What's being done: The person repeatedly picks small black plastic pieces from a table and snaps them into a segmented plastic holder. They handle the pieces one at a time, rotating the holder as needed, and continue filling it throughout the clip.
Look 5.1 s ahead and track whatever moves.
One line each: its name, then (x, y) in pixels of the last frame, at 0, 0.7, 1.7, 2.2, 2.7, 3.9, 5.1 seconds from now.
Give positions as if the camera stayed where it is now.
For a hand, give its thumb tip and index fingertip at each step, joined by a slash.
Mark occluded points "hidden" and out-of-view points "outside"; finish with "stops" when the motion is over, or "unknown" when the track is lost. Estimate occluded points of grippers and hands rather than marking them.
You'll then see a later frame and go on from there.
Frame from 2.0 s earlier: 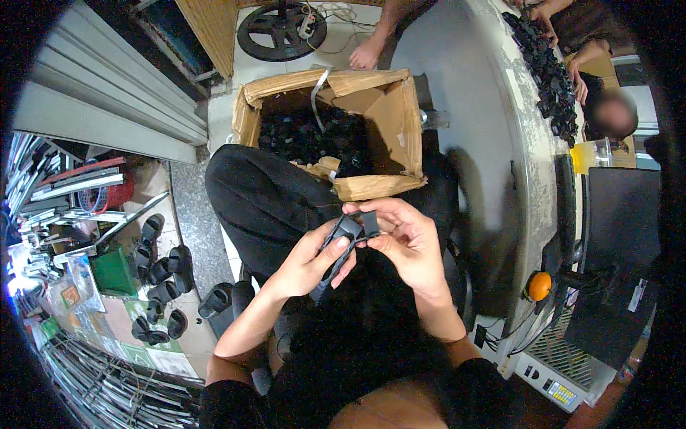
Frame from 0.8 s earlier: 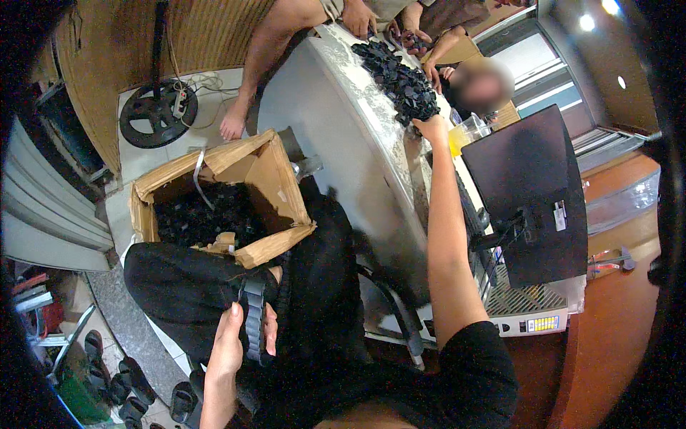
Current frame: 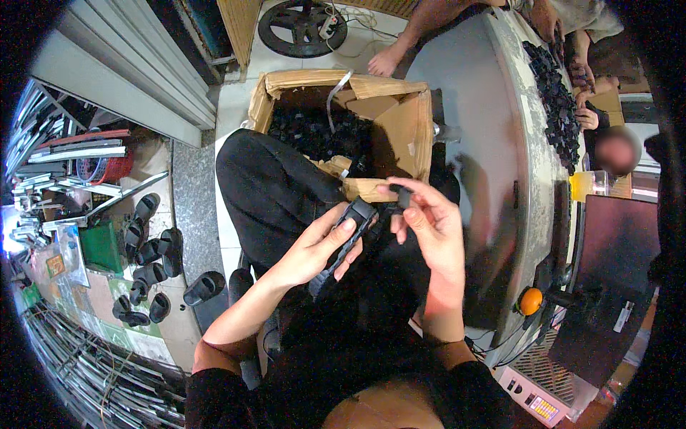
segmented black plastic strip: (340, 247) (361, 262) (324, 259) (326, 250) (320, 243) (324, 278) (320, 261)
small black plastic link: (401, 196) (389, 237) hidden hidden hidden hidden hidden
small black plastic link: hidden hidden (560, 132) (391, 194) (353, 199) (383, 238) hidden
left hand: (352, 218)/(369, 217) (371, 255)/(376, 265) (341, 224)/(349, 237) (346, 232)/(346, 226) (345, 230)/(343, 222) (352, 260)/(351, 261) (334, 208)/(350, 231)
right hand: (404, 209)/(391, 182) (390, 241)/(374, 230) (554, 133)/(556, 131) (398, 198)/(385, 175) (354, 216)/(351, 188) (363, 261)/(350, 237) (569, 94)/(571, 80)

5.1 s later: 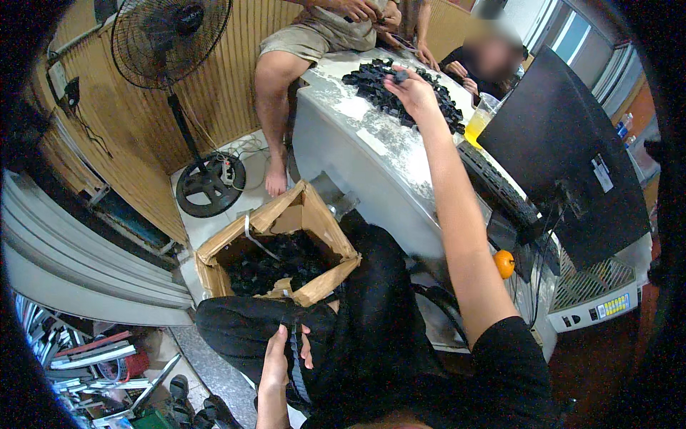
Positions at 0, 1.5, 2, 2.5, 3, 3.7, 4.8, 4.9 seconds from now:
segmented black plastic strip: (296, 363) (313, 366) (295, 365) (296, 363) (296, 362) (313, 359) (290, 360) (290, 363)
small black plastic link: (400, 77) (316, 332) hidden hidden hidden hidden hidden hidden
small black plastic link: hidden hidden hidden (378, 80) (301, 310) (316, 319) hidden hidden
small black plastic link: hidden hidden hidden hidden hidden hidden (373, 112) (338, 135)
left hand: (280, 324)/(306, 331) (311, 339)/(328, 344) (280, 330)/(307, 326) (284, 327)/(310, 324) (292, 337)/(316, 335) (301, 333)/(330, 339) (272, 330)/(305, 338) (271, 331)/(305, 340)
right hand: (400, 81)/(393, 68) (325, 333)/(298, 321) (407, 98)/(418, 95) (396, 74)/(379, 72) (304, 325)/(286, 285) (322, 330)/(298, 318) (377, 104)/(364, 99) (348, 127)/(328, 121)

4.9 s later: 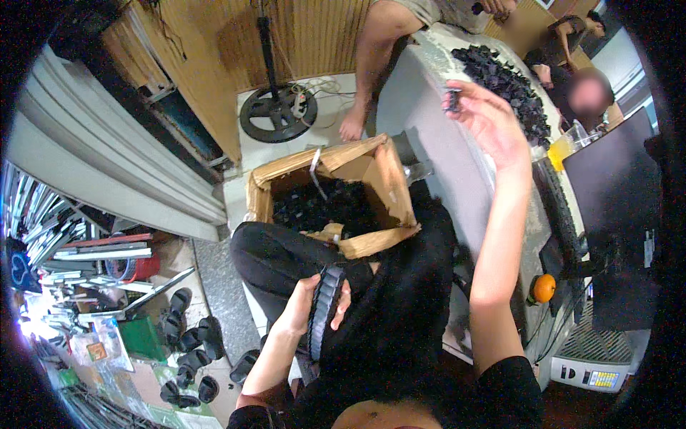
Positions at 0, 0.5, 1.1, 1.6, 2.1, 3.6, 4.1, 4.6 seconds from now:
segmented black plastic strip: (323, 312) (323, 310) (338, 318) (314, 317) (323, 309) (345, 315) (320, 308) (324, 307)
small black plastic link: (453, 101) (352, 249) (358, 283) hidden hidden hidden hidden hidden
small black plastic link: hidden hidden hidden (488, 98) (459, 104) (371, 271) hidden hidden
small black plastic link: hidden hidden hidden hidden hidden hidden (477, 85) (493, 84)
left hand: (315, 273)/(346, 293) (316, 273)/(350, 288) (358, 308)/(368, 312) (307, 274)/(335, 288) (321, 275)/(345, 289) (354, 311)/(362, 313) (307, 273)/(346, 283) (320, 275)/(343, 267)
right hand: (466, 97)/(447, 84) (359, 258)/(349, 224) (363, 295)/(351, 270) (488, 91)/(494, 91) (454, 103)/(451, 90) (386, 304)/(350, 271) (477, 90)/(475, 86) (499, 82)/(495, 69)

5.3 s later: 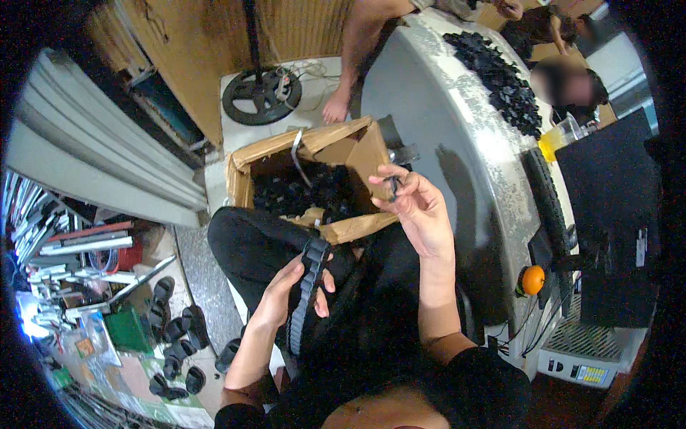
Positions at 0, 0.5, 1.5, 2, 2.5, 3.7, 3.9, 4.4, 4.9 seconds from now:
segmented black plastic strip: (303, 297) (298, 293) (304, 295) (317, 298) (330, 306) (301, 302) (278, 253) (291, 280) (316, 263)
small black plastic link: (392, 188) (330, 261) (337, 270) (345, 241) (360, 257) hidden hidden hidden hidden
left hand: (299, 263)/(328, 255) (329, 281)/(320, 249) (332, 275)/(318, 253) (346, 289)/(333, 262) (354, 305)/(348, 265) (221, 347)/(210, 333) (249, 299)/(229, 262) (356, 263)/(344, 260) (347, 265)/(337, 256)
right hand: (396, 200)/(400, 194) (326, 273)/(328, 244) (338, 282)/(341, 270) (348, 255)/(340, 227) (357, 277)/(352, 251) (487, 184)/(474, 160) (423, 202)/(411, 181) (373, 244)/(359, 221) (512, 94)/(512, 88)

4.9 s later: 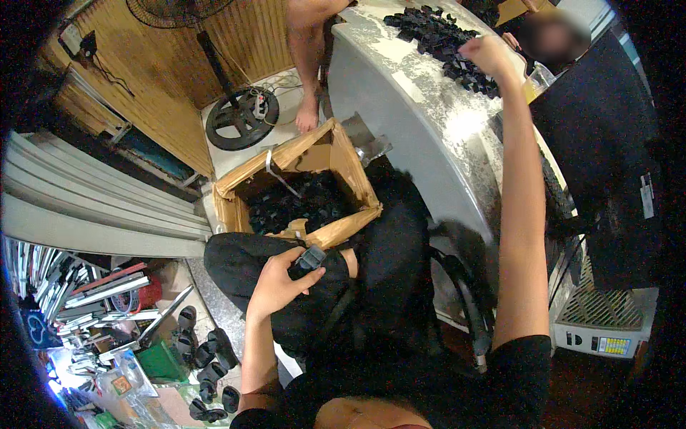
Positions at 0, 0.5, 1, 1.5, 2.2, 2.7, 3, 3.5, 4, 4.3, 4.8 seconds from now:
segmented black plastic strip: (295, 273) (308, 280) (292, 273) (283, 280) (303, 286) (293, 284) (291, 282) (282, 277) (285, 279) (293, 284) (296, 283)
small black plastic link: hidden (450, 66) (359, 173) (321, 246) hidden hidden hidden hidden hidden hidden hidden
small black plastic link: hidden hidden hidden hidden hidden (420, 53) (420, 40) (336, 225) (328, 245) (330, 254) hidden
left hand: (322, 272)/(314, 264) (337, 276)/(324, 262) (319, 267)/(302, 253) (318, 268)/(303, 255) (338, 283)/(325, 266) (327, 273)/(313, 254) (324, 269)/(310, 252) (317, 264)/(301, 251) (321, 269)/(307, 249) (325, 279)/(314, 259) (330, 273)/(315, 248)
right hand: (467, 58)/(467, 53) (447, 59)/(447, 58) (375, 173)/(355, 155) (322, 261)/(324, 232) (388, 124)/(385, 110) (419, 51)/(428, 47) (417, 43)/(430, 34) (321, 226)/(319, 220) (326, 257)/(314, 233) (327, 268)/(320, 246) (402, 80)/(395, 64)

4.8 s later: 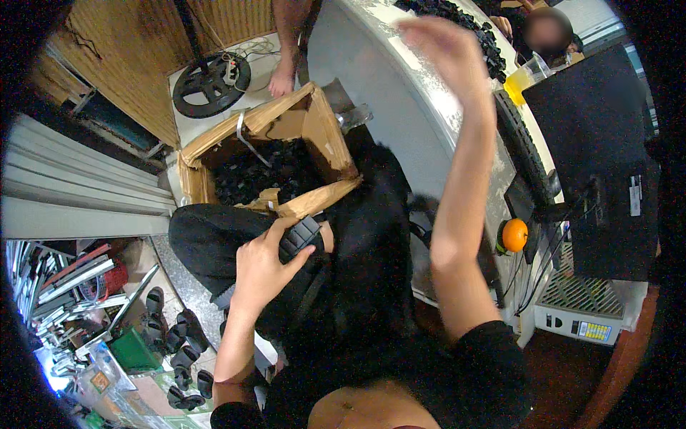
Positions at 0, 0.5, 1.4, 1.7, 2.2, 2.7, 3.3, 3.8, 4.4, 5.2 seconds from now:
segmented black plastic strip: (273, 260) (264, 259) (252, 253) (253, 253) (267, 260) (252, 262) (254, 261) (254, 261) (278, 265) (264, 263)
small black plastic link: hidden (449, 43) (318, 202) (302, 211) (307, 222) hidden hidden hidden hidden hidden
small black plastic link: hidden hidden hidden hidden hidden (449, 30) (439, 15) (309, 216) hidden hidden
left hand: (310, 248)/(294, 220) (301, 241)/(286, 215) (291, 231)/(267, 207) (297, 234)/(272, 208) (308, 242)/(286, 222) (294, 233)/(272, 220) (295, 231)/(273, 214) (299, 238)/(278, 213) (323, 250)/(305, 227) (305, 244)/(282, 225)
right hand: (406, 43)/(399, 27) (452, 46)/(443, 34) (325, 212)/(314, 185) (306, 218)/(298, 195) (313, 231)/(294, 215) (452, 35)/(447, 28) (426, 20)/(437, 8) (307, 235)/(294, 201) (383, 111)/(374, 88) (452, 22)/(464, 18)

